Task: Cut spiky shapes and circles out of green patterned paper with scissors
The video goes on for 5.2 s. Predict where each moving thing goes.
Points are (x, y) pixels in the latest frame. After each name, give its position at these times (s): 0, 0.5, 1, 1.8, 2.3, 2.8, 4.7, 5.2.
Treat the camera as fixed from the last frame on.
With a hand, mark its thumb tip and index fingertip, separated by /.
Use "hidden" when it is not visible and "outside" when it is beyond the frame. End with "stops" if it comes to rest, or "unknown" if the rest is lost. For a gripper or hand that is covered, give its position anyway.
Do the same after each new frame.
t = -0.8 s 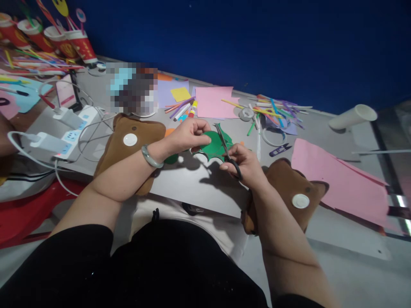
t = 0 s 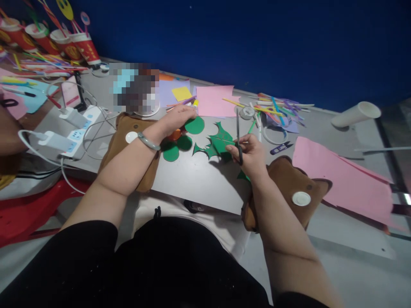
black-handled scissors: (238, 139) (242, 139) (248, 134) (258, 131) (280, 129) hidden (290, 129) (287, 127)
green patterned paper sheet: (222, 145) (222, 145) (226, 145) (226, 145) (216, 115) (252, 109) (266, 115) (260, 115)
green paper circle: (195, 126) (185, 142) hidden hidden (186, 143) stops
left hand: (198, 116)/(189, 120) (180, 142)/(180, 141) (207, 152)/(203, 148) (204, 152)/(202, 150) (221, 126)/(206, 122) (224, 150)/(215, 145) unknown
right hand: (221, 146)/(238, 144) (225, 139)/(241, 139) (229, 134)/(245, 137) (242, 129)/(255, 134) (271, 121)/(270, 132) unknown

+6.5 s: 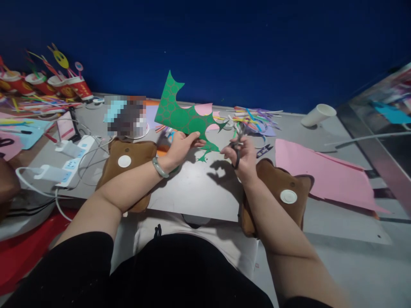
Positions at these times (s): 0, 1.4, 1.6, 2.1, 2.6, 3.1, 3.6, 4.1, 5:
black-handled scissors: (238, 146) (224, 155) stops
green patterned paper sheet: (183, 118) (193, 130) (193, 130) (193, 131) (192, 132) (192, 132) (192, 131) stops
left hand: (202, 130)/(199, 140) (216, 142)/(212, 155) (217, 142)/(212, 155) (217, 142)/(214, 156) (218, 143)/(214, 157) (216, 144)/(215, 157) (216, 144)/(214, 155) stops
right hand: (223, 149)/(232, 143) (213, 156)/(220, 153) (213, 155)/(220, 154) (213, 155)/(220, 154) (214, 155)/(222, 154) (214, 155)/(223, 154) stops

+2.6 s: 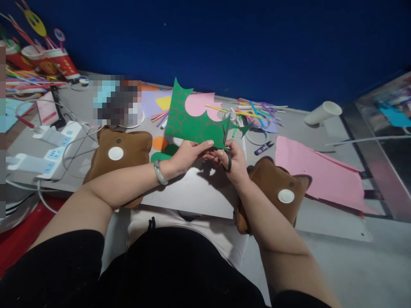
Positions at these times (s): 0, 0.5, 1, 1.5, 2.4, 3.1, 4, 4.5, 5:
green patterned paper sheet: (192, 124) (192, 124) (192, 122) (193, 122) (193, 119) (193, 117) (194, 114) (194, 111) (196, 110)

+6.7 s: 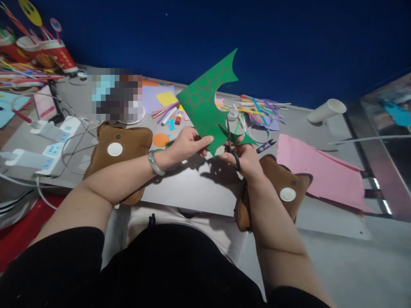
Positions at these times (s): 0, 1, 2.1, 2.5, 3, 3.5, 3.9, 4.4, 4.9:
green patterned paper sheet: (206, 102) (208, 101) (211, 100) (214, 100) (220, 101) (219, 101) (225, 103) (227, 105) (229, 105)
left hand: (224, 136)/(205, 153) (219, 135)/(205, 148) (221, 136)/(205, 148) (219, 136)/(205, 145) stops
right hand: (214, 156)/(227, 148) (217, 157)/(233, 147) (217, 158)/(232, 149) (219, 159)/(233, 150) (217, 159)/(233, 151) (216, 158)/(231, 149) (217, 157)/(223, 135) stops

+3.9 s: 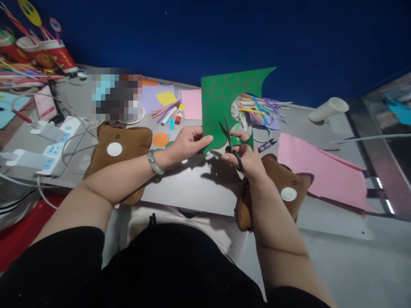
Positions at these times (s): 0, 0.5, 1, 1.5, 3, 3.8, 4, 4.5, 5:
green patterned paper sheet: (225, 103) (227, 104) (229, 104) (232, 104) (236, 106) (238, 106) (240, 108) (243, 110) (242, 112)
right hand: (217, 156)/(223, 134) (218, 157)/(222, 134) (218, 158)/(223, 133) (217, 158)/(224, 133) (218, 159)/(227, 137) (217, 160)/(226, 139) (215, 162)/(225, 138) (216, 163)/(228, 142) (215, 163)/(229, 146)

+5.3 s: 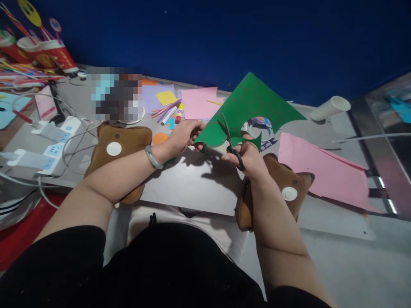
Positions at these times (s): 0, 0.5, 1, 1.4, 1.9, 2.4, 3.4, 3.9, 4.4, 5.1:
black-handled scissors: (231, 145) (234, 143) (222, 147) (221, 148) (222, 146) stops
green patterned paper sheet: (247, 110) (250, 110) (237, 113) (240, 116) (241, 118) (242, 117) (244, 119) (247, 121) (244, 127) (244, 127)
left hand: (209, 122)/(202, 135) (223, 147)/(218, 145) (224, 138)/(212, 152) (220, 139)/(210, 153) (218, 141)/(210, 154) (219, 141)/(211, 153) (222, 140)/(210, 154) (218, 139)/(209, 153) (219, 143)/(205, 160) (217, 143)/(205, 159)
right hand: (215, 154)/(240, 160) (216, 149)/(233, 159) (205, 155)/(225, 165) (203, 156)/(229, 156) (205, 156)/(229, 155) (206, 156)/(231, 159) (208, 156)/(229, 161) unknown

